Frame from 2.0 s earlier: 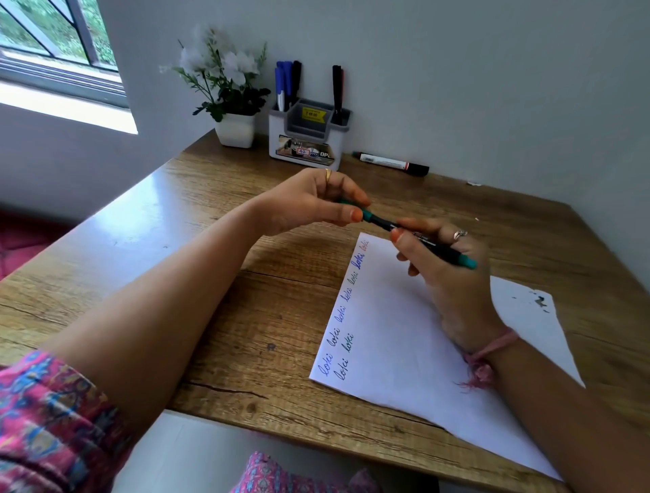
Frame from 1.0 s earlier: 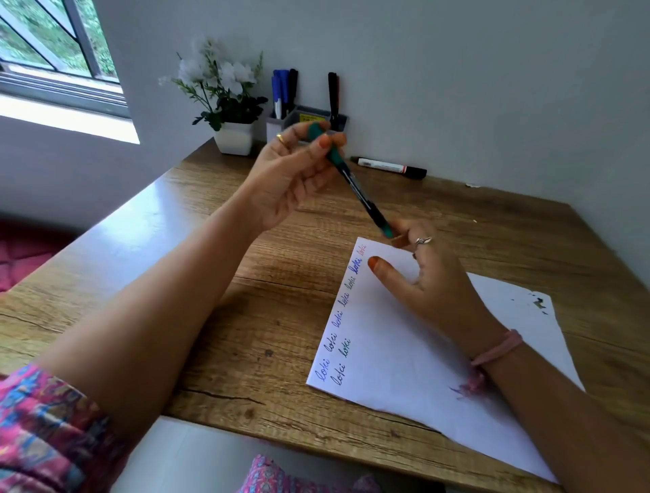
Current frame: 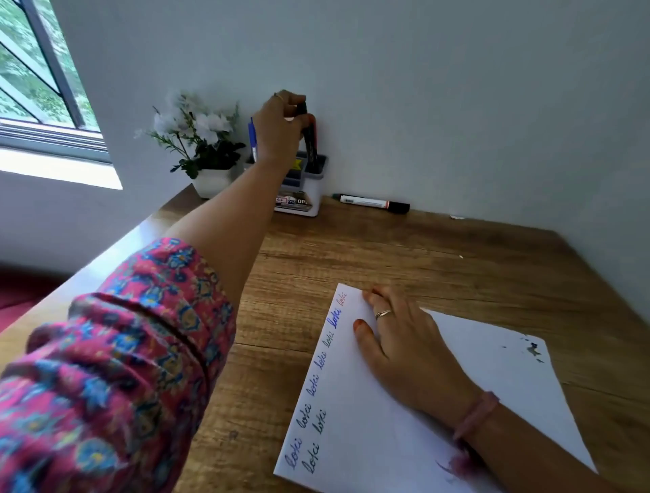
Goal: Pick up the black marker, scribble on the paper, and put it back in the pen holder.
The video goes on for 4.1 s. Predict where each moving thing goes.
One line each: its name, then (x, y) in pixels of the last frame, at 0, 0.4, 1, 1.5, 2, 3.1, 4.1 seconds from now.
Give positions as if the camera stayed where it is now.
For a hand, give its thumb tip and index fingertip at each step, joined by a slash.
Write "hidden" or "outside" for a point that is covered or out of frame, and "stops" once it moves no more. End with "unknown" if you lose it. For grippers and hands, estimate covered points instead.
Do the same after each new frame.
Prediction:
white whiteboard marker with black cap: (373, 203) (373, 203) (373, 203) (378, 211) (376, 230) (405, 274) (411, 270)
left hand: (309, 119)/(302, 107) (318, 137)/(308, 115) (361, 183)/(366, 177) (372, 208)/(362, 191) (370, 230)/(368, 208) (395, 274)/(402, 306) (401, 278)/(399, 283)
right hand: (356, 315)/(358, 280) (364, 320)/(359, 279) (366, 322)/(359, 279) (367, 321)/(360, 279) (359, 317)/(360, 281) (387, 280)/(380, 288) (399, 282)/(375, 266)

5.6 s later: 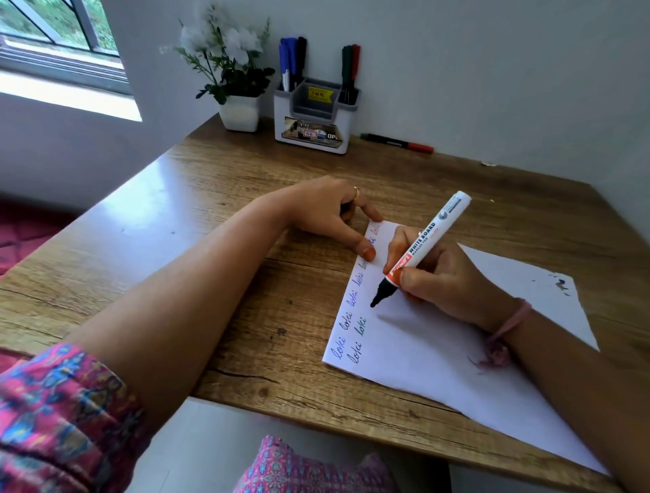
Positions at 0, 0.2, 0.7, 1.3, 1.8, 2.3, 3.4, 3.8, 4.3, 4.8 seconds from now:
white whiteboard marker with black cap: (420, 247) (419, 250) (412, 250) (418, 249) (418, 245) (421, 242) (447, 215) (438, 208) (413, 206) (393, 212)
left hand: (378, 251)/(387, 216) (378, 249)/(386, 215) (377, 249)/(384, 216) (377, 249)/(384, 216) (375, 248)/(384, 215) (376, 231)/(382, 215) (352, 208)/(373, 180) (356, 207)/(367, 169) (353, 197)/(365, 176) (349, 191)/(359, 183)
right hand: (391, 279)/(392, 276) (391, 281)/(388, 277) (384, 280)/(379, 276) (389, 279)/(389, 277) (384, 276)/(391, 274) (388, 271)/(392, 269) (425, 210)/(409, 200) (432, 200)/(431, 197) (413, 206)/(410, 194) (395, 219)/(398, 195)

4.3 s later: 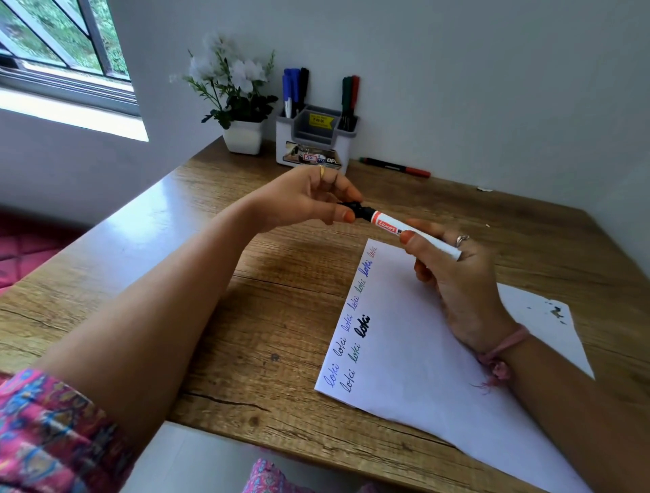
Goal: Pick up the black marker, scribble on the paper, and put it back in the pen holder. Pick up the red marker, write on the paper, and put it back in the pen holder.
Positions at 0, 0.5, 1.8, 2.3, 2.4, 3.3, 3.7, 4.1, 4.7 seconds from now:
white whiteboard marker with black cap: (408, 232) (389, 237) (320, 103) (351, 79) (354, 90) (355, 112) stops
red marker with black barrel: (395, 167) (395, 167) (395, 167) (395, 167) (395, 167) (395, 167) (402, 173) (414, 178) (405, 207)
left hand: (350, 222)/(361, 202) (345, 216)/(356, 209) (301, 70)/(288, 52) (356, 45)/(346, 34) (363, 62)/(354, 50) (402, 152)/(404, 144) (403, 170)/(392, 158) (413, 175)/(408, 168) (411, 212)/(419, 187)
right hand: (408, 233)/(405, 220) (391, 245)/(393, 221) (395, 265)/(395, 269) (394, 260)/(396, 265) (393, 260)/(394, 265) (395, 257)/(393, 259) (395, 255)/(393, 257) (397, 257)/(395, 257) (397, 257)/(408, 256)

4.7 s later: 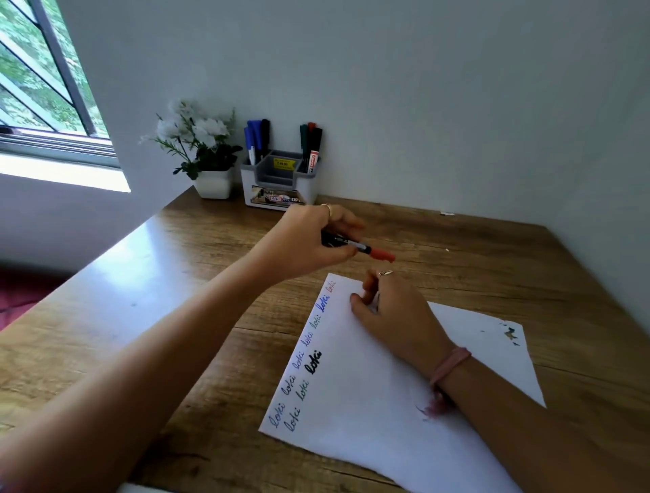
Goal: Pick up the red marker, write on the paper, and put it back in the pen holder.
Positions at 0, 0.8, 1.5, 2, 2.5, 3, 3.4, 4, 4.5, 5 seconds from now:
red marker with black barrel: (351, 244) (359, 266) (345, 263) (359, 256) (350, 287) (327, 294) (323, 301) (326, 300) (321, 301) (328, 298)
left hand: (355, 249)/(362, 224) (362, 262)/(362, 289) (366, 252)/(364, 276) (332, 227)/(340, 259) (335, 298)/(344, 270) (334, 297)/(343, 272) (331, 293)/(334, 272) stops
right hand: (350, 291)/(360, 289) (359, 273)/(355, 283) (359, 257)/(344, 258) (378, 250)/(364, 243) (349, 292)/(343, 286) (334, 321)/(327, 315) (334, 325)/(328, 326) stops

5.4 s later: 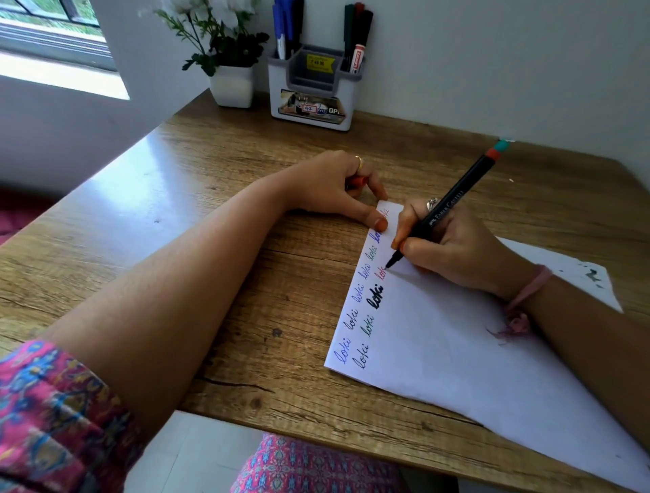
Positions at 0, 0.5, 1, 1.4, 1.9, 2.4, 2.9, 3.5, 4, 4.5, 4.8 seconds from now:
red marker with black barrel: (447, 203) (446, 202) (460, 192) (451, 197) (426, 197) (421, 200) (396, 177) (322, 64) outside (351, 39) (352, 38)
left hand: (388, 218)/(388, 196) (386, 219)/(387, 196) (386, 177)/(395, 183) (359, 177)/(377, 172) (376, 191)/(387, 187) (376, 191)/(388, 190) (368, 158)/(371, 136) (300, 40)/(273, 20) outside (360, 21)/outside (352, 34)/outside
right hand: (399, 246)/(396, 245) (398, 242)/(394, 239) (402, 222)/(404, 221) (439, 179)/(404, 169) (410, 195)/(405, 186) (400, 201)/(399, 185) (395, 204)/(399, 180) (393, 219)/(394, 215) stops

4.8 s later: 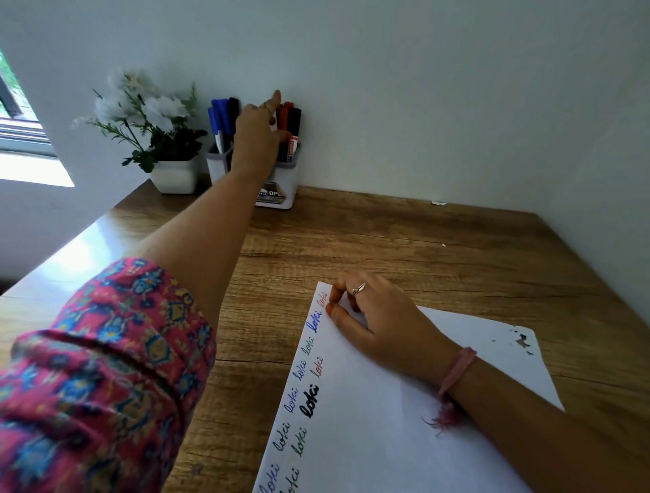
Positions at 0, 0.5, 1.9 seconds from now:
left hand: (283, 129)/(271, 88) (264, 149)/(258, 117) (285, 319)/(276, 271)
right hand: (325, 304)/(330, 300) (327, 304)/(330, 299) (356, 328)/(361, 297)

